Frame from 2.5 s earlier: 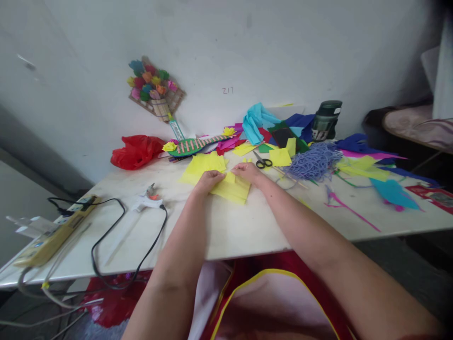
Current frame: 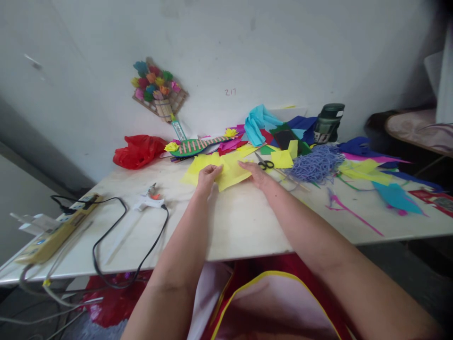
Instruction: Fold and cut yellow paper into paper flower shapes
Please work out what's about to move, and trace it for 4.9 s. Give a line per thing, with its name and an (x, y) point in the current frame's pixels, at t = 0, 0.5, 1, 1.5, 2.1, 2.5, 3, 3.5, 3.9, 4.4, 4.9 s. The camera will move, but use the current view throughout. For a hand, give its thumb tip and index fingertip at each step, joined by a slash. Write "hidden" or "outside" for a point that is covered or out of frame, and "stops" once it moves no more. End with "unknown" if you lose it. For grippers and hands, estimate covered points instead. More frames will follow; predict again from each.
yellow paper sheet: (233, 174) (232, 176) (233, 181) (232, 184) (230, 183) (230, 184) stops
right hand: (239, 162)/(234, 165) (236, 171)/(234, 167) (233, 178)/(232, 169) (232, 175)/(230, 171) (233, 171)/(228, 167) (236, 175)/(227, 170) (238, 176)/(227, 173) (238, 176)/(227, 174) (238, 177)/(227, 176) (236, 169)/(229, 177) (230, 173)/(234, 177)

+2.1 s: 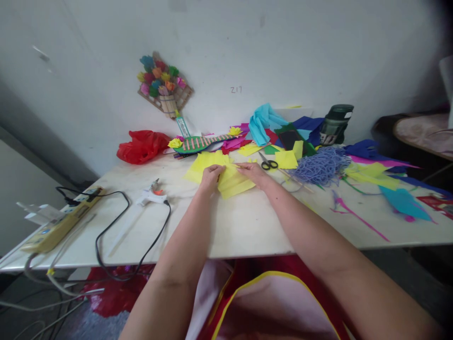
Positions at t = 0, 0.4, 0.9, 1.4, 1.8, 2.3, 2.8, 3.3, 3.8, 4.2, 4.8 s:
right hand: (237, 170)/(232, 165) (239, 174)/(231, 168) (241, 174)/(231, 171) (242, 175)/(231, 173) (242, 175)/(230, 174) (240, 168)/(233, 175) (234, 171)/(237, 176) (233, 174)/(237, 178) (236, 171)/(238, 175) (244, 157)/(236, 166) (237, 170)/(236, 169)

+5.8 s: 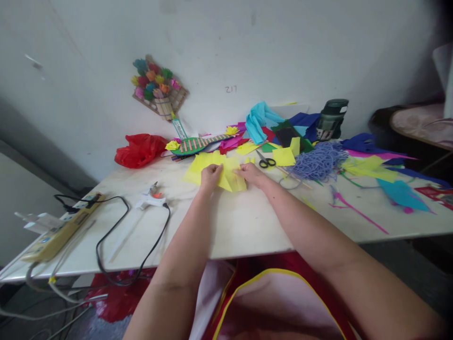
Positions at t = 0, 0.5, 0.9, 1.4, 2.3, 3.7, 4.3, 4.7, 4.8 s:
right hand: (232, 173)/(235, 176) (233, 170)/(234, 175) (233, 169)/(231, 172) (232, 169)/(227, 165) (236, 173)/(228, 170) (233, 169)/(233, 173) stops

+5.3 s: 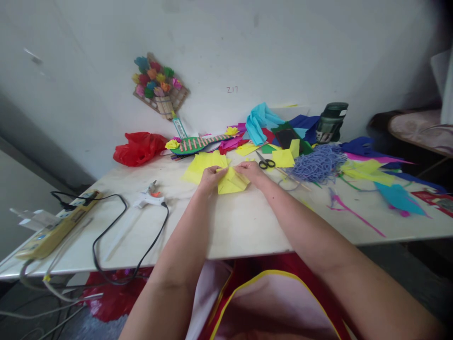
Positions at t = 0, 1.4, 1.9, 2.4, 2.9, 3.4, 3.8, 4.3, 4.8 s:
right hand: (234, 167)/(235, 171) (238, 172)/(242, 171) (238, 173)/(241, 173) (240, 172)/(240, 171) (241, 172)/(237, 168) (241, 171)/(236, 167) (244, 165)/(237, 168) (241, 171)/(236, 165) (241, 171)/(236, 168)

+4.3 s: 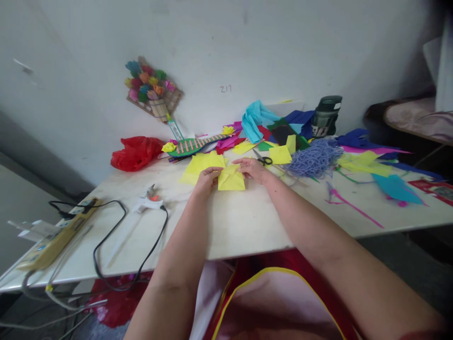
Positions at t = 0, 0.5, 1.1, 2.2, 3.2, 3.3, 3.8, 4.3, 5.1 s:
right hand: (238, 171)/(233, 164) (238, 170)/(233, 167) (235, 168)/(234, 167) (233, 170)/(233, 168) (230, 172)/(233, 173) (230, 172)/(232, 173) (231, 172)/(232, 173) (230, 172)/(232, 175) (229, 173)/(232, 177)

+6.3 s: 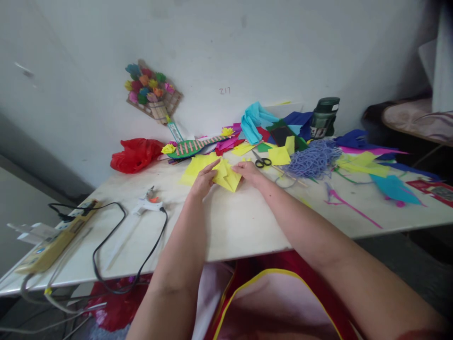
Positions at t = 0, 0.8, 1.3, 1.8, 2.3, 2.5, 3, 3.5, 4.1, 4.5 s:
left hand: (219, 172)/(220, 161) (223, 176)/(226, 170) (222, 176)/(225, 169) (218, 172)/(222, 167) (215, 169)/(219, 165) (215, 169)/(220, 165) (217, 171)/(221, 165) (219, 172)/(223, 165) stops
right hand: (231, 168)/(233, 171) (230, 169)/(232, 172) (232, 169)/(232, 168) (229, 168)/(229, 162) (225, 176)/(226, 168) (224, 176)/(226, 174) (225, 175)/(226, 177) (227, 173)/(227, 175) (225, 172)/(228, 175) (229, 170)/(231, 168)

